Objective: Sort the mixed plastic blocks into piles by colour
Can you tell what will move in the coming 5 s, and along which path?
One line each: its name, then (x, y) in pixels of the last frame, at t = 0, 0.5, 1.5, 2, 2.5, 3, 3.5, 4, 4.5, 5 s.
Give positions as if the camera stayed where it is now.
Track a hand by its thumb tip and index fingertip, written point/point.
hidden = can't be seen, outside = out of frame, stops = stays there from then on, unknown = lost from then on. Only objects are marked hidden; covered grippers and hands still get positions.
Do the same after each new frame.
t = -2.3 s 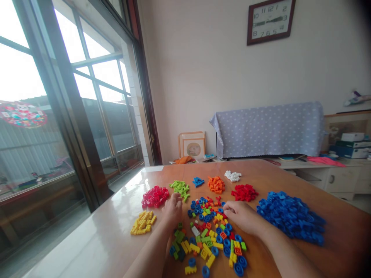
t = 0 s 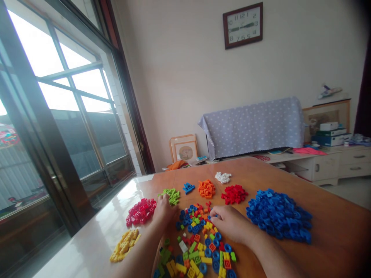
left hand: (176, 205)/(170, 199) (174, 204)/(169, 197) (165, 202)/(165, 200) (170, 210)/(169, 213) (176, 223)/(176, 228) (181, 224)/(179, 231) (182, 224)/(181, 230) (180, 223)/(179, 228) (178, 226)/(178, 230) (173, 228)/(177, 224)
right hand: (214, 219)/(214, 223) (214, 219)/(214, 222) (218, 223)/(218, 227) (227, 225)/(224, 227) (218, 233)/(222, 232) (216, 235)/(219, 234) (235, 211)/(234, 210) (254, 193)/(252, 192) (226, 211)/(222, 211) (220, 219)/(213, 213)

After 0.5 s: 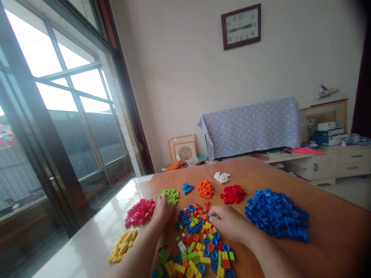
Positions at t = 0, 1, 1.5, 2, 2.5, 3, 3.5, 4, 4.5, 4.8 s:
left hand: (173, 205)/(168, 197) (164, 203)/(164, 201) (169, 211)/(168, 213) (175, 223)/(175, 228) (180, 225)/(178, 231) (181, 224)/(180, 230) (179, 223)/(178, 228) (177, 226)/(177, 231) (171, 228)/(176, 225) (172, 229)/(177, 225)
right hand: (213, 219)/(213, 222) (217, 223)/(217, 227) (226, 225)/(223, 227) (217, 233)/(221, 232) (215, 235)/(218, 234) (234, 210)/(233, 210) (252, 193)/(250, 192) (224, 211)/(221, 211) (218, 219)/(212, 213) (221, 222)/(217, 218)

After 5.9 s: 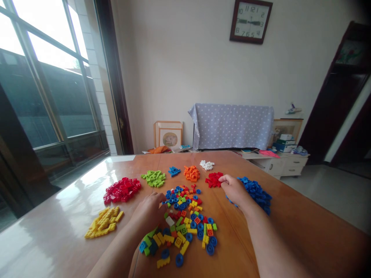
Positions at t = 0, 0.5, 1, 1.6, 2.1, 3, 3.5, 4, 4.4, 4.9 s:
small blue block: (198, 192) (198, 192) (201, 198) (202, 197) (202, 199) (205, 195) hidden hidden hidden hidden
left hand: (165, 204)/(165, 203) (166, 206)/(167, 204) (167, 206)/(167, 204) (188, 229)/(187, 202) (176, 207)/(180, 200) (177, 210)/(181, 203) (177, 208)/(179, 202) stops
right hand: (223, 184)/(219, 182) (208, 195)/(201, 187) (204, 200)/(200, 198) (203, 200)/(202, 199) (204, 196)/(205, 201) (206, 198)/(205, 196) (206, 185)/(204, 177) (213, 186)/(212, 178) (217, 182)/(216, 178) (213, 187)/(211, 184)

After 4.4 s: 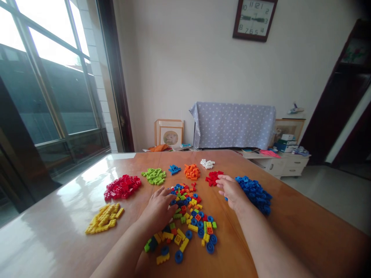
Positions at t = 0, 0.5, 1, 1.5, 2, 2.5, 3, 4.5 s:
small yellow block: hidden hidden (199, 207) (196, 201) (186, 199) (184, 200) hidden hidden
left hand: (177, 206)/(178, 199) (177, 206)/(178, 200) (175, 206)/(177, 198) (178, 205)/(180, 200) (186, 205)/(189, 203) (186, 201)/(184, 205) (147, 201)/(148, 201) unknown
right hand: (218, 181)/(217, 176) (214, 185)/(212, 182) (202, 209)/(201, 206) (199, 203)/(199, 203) (188, 202)/(188, 200) (187, 205)/(187, 203) (189, 198)/(191, 200) (192, 195)/(193, 198)

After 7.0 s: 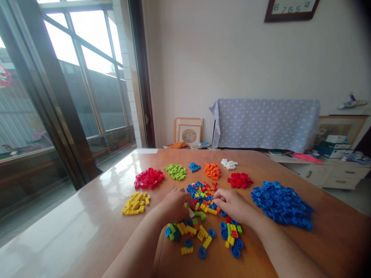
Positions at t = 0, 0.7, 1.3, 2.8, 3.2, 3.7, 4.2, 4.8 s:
heap of mixed-colour plastic blocks: (205, 217) (205, 217) (199, 211) (201, 207) (205, 207) stops
small teal block: (168, 232) (168, 232) (166, 233) (170, 222) stops
left hand: (186, 213)/(193, 208) (177, 190)/(181, 188) (171, 180)/(173, 179) (180, 185)/(181, 188) (178, 194)/(179, 194) (176, 204)/(180, 201) (177, 205)/(180, 202) (179, 190)/(179, 185)
right hand: (217, 201)/(216, 203) (219, 196)/(220, 188) (160, 256)/(159, 226) (208, 230)/(208, 201) (209, 200)/(210, 185) (222, 191)/(219, 188) (223, 190)/(220, 188) (225, 192)/(222, 190)

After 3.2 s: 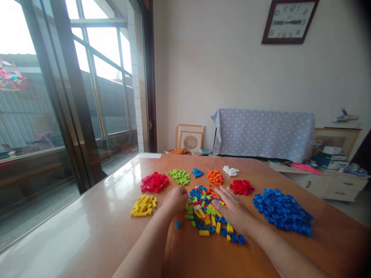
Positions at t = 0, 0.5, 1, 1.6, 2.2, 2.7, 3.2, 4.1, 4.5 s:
left hand: (185, 197)/(186, 198) (182, 207)/(186, 205) (184, 209)/(186, 206) (185, 194)/(185, 189) (186, 189)/(183, 189) (188, 184)/(184, 183) (186, 179)/(184, 177) (176, 185)/(176, 187) (181, 186)/(183, 187)
right hand: (216, 204)/(215, 190) (226, 196)/(224, 194) (228, 195)/(224, 193) (229, 197)/(226, 195) (234, 192)/(231, 196) (231, 193)/(230, 201) (231, 192)/(231, 200) (229, 195)/(228, 203) (229, 194)/(226, 200)

